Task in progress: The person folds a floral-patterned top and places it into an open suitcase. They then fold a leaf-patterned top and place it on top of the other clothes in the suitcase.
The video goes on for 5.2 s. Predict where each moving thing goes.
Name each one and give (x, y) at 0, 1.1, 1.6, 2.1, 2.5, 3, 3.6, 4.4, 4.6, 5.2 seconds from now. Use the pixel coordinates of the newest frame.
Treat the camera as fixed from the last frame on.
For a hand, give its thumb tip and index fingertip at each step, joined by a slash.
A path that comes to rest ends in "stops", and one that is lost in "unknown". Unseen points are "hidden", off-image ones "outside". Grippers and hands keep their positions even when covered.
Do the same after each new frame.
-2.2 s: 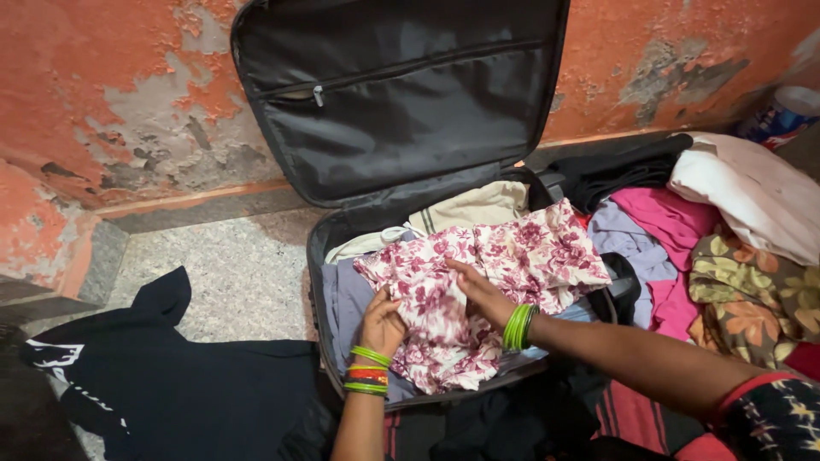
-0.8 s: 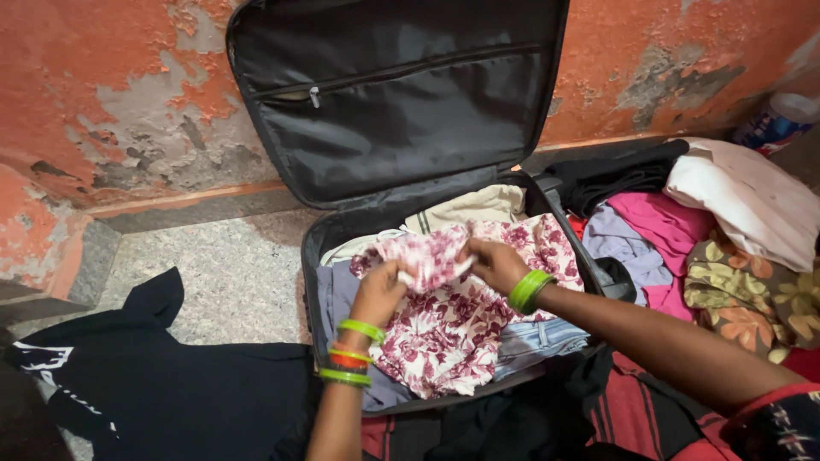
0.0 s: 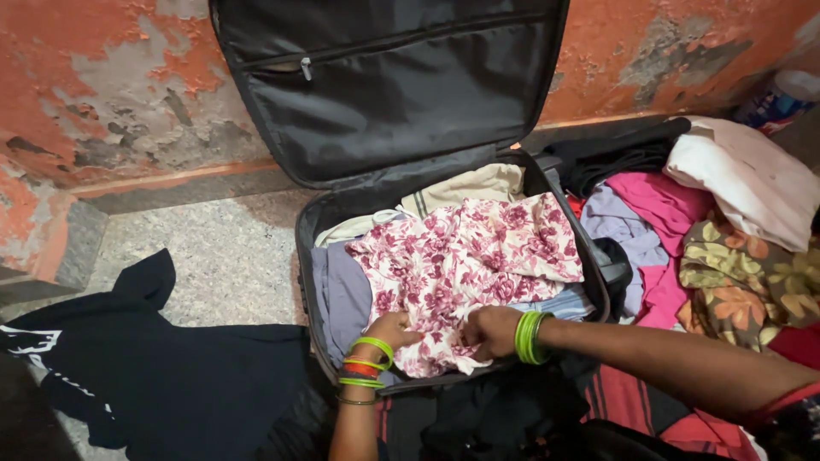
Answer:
pink and white floral top: (455, 269) (454, 260) (456, 261) (458, 245) (452, 258) (457, 252) (454, 255) (454, 256) (457, 253) (457, 261)
left hand: (425, 335)/(411, 330) (378, 284)/(401, 271) (396, 302)/(398, 275) (427, 320)/(416, 273) (400, 351)/(400, 348) (417, 263)/(411, 244) (415, 270)/(393, 255) (409, 296)/(417, 285) (408, 317)/(423, 304) (392, 249)/(375, 238)
right hand: (480, 359)/(476, 344) (438, 249)/(434, 252) (468, 286)/(456, 247) (459, 296)/(451, 279) (459, 324)/(472, 328) (455, 255)/(452, 233) (450, 232)/(463, 223) (480, 266)/(464, 257) (485, 313)/(454, 295) (470, 225)/(462, 214)

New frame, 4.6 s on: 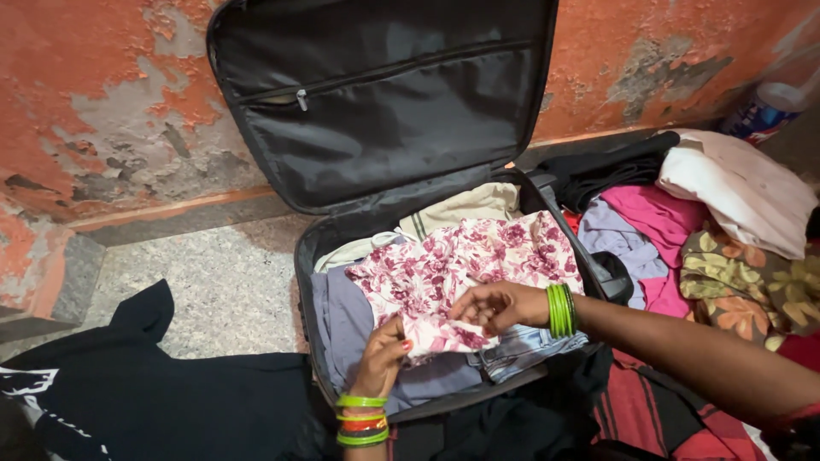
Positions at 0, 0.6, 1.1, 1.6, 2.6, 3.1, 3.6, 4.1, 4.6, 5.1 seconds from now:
pink and white floral top: (455, 275) (456, 281) (457, 279) (463, 281) (454, 284) (455, 278) (445, 283) (450, 279) (449, 285) (435, 283)
left hand: (408, 342)/(423, 327) (390, 272)/(374, 261) (462, 308)/(444, 274) (460, 312)/(442, 276) (501, 263)/(495, 239) (517, 266)/(512, 256) (499, 282)/(454, 262) (497, 276)/(481, 229) (528, 283)/(488, 248) (470, 249)/(482, 241)
right hand: (485, 334)/(454, 318) (467, 246)/(459, 235) (478, 287)/(476, 241) (505, 279)/(501, 235) (530, 288)/(513, 234) (548, 251)/(548, 225) (521, 287)/(517, 246) (551, 246)/(535, 227) (546, 268)/(528, 243) (505, 284)/(485, 250)

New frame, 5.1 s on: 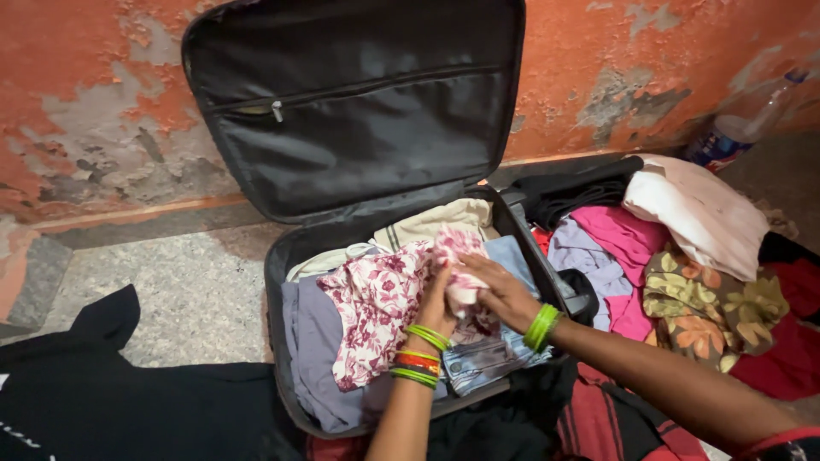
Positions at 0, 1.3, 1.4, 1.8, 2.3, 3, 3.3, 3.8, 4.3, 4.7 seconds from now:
pink and white floral top: (404, 295) (394, 281) (394, 290) (393, 291) (385, 294) (384, 296) (384, 297) (379, 301) (388, 296) (389, 302)
left hand: (440, 262)/(453, 254) (379, 290)/(380, 287) (365, 290)/(370, 288) (381, 295)/(376, 296) (337, 298)/(331, 300) (366, 301)/(348, 285) (377, 296)/(366, 286) (320, 282)/(317, 282) (385, 294)/(361, 267) (376, 301)/(351, 272)
right hand: (471, 297)/(453, 263) (434, 337)/(412, 293) (435, 338)/(412, 295) (438, 341)/(415, 299) (432, 342)/(411, 307) (434, 350)/(415, 322) (439, 349)/(416, 323) (441, 350)/(413, 321) (427, 305)/(438, 266) (407, 273)/(432, 259)

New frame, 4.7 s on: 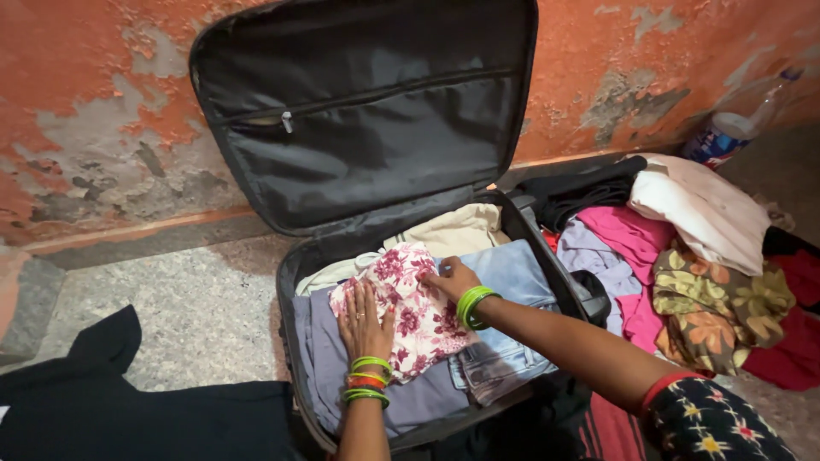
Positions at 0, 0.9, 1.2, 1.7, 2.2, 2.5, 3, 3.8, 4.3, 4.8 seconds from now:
pink and white floral top: (405, 311) (400, 306) (424, 307) (452, 299) (460, 307) (457, 306) (461, 305) (455, 283) (432, 310) (463, 313)
left hand: (392, 310)/(365, 282) (364, 299)/(345, 281) (367, 304)/(391, 292) (393, 306)/(402, 289) (397, 309)/(398, 294) (394, 306)/(402, 303) (393, 305)/(420, 304) (352, 310)/(377, 291) (343, 329)/(342, 318) (401, 311)/(404, 305)
right hand: (422, 280)/(445, 265) (398, 300)/(403, 256) (433, 293)/(421, 253) (476, 281)/(462, 257) (457, 389)/(427, 330) (459, 306)/(447, 283) (459, 400)/(424, 339) (446, 318)/(427, 286) (470, 235)/(453, 223) (498, 273)/(501, 250)

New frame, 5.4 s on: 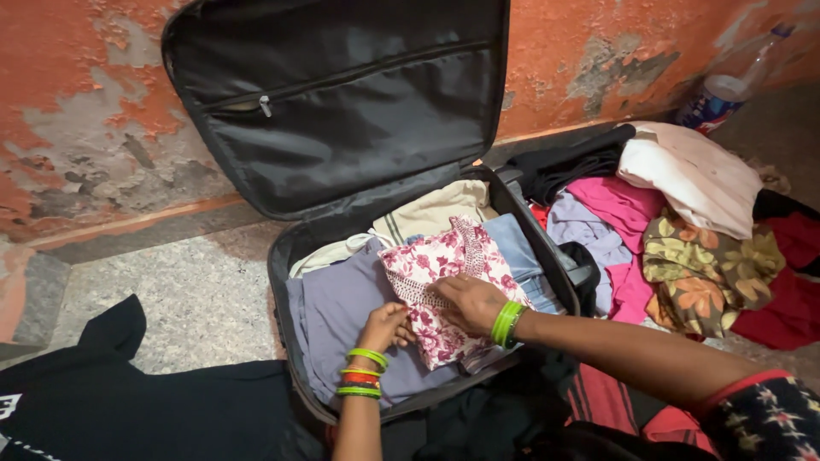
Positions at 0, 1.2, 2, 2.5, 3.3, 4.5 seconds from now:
right hand: (441, 315)/(430, 287) (506, 269)/(510, 263) (510, 270)/(515, 276) (514, 296)/(516, 283) (436, 307)/(431, 286) (402, 274)/(401, 258)

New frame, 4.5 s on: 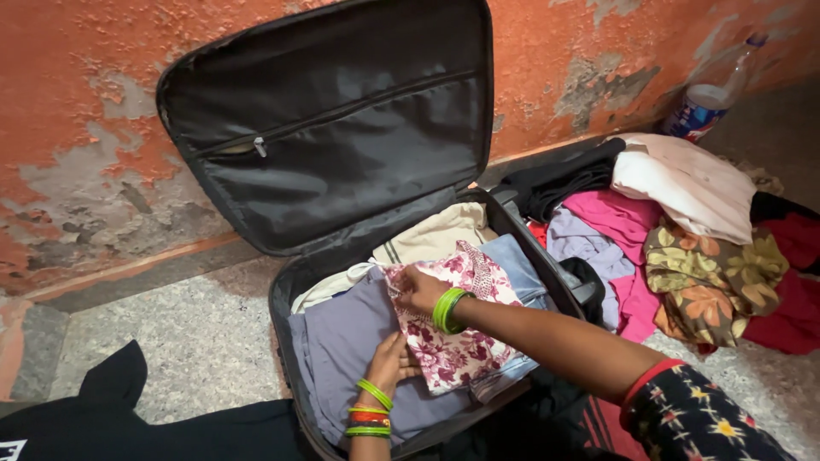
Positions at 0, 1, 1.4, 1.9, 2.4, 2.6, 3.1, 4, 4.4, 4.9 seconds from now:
pink and white floral top: (455, 316) (454, 314) (455, 316) (435, 313) (447, 321) (448, 319) (410, 315) (335, 292) (336, 294) (344, 293)
left hand: (404, 333)/(417, 333) (419, 338)/(422, 340) (416, 332)/(417, 322) (389, 327)/(386, 309) (414, 331)/(410, 319) (414, 333)/(405, 310) (385, 326)/(374, 306) (310, 310)/(295, 302) (325, 305)/(305, 288) (359, 314)/(332, 287)
right hand: (399, 299)/(398, 283) (494, 296)/(508, 280) (495, 307)/(500, 300) (475, 293)/(467, 269) (492, 309)/(502, 269) (483, 315)/(484, 260) (449, 314)/(424, 279) (386, 303)/(366, 274) (387, 295)/(376, 276) (367, 316)/(353, 277)

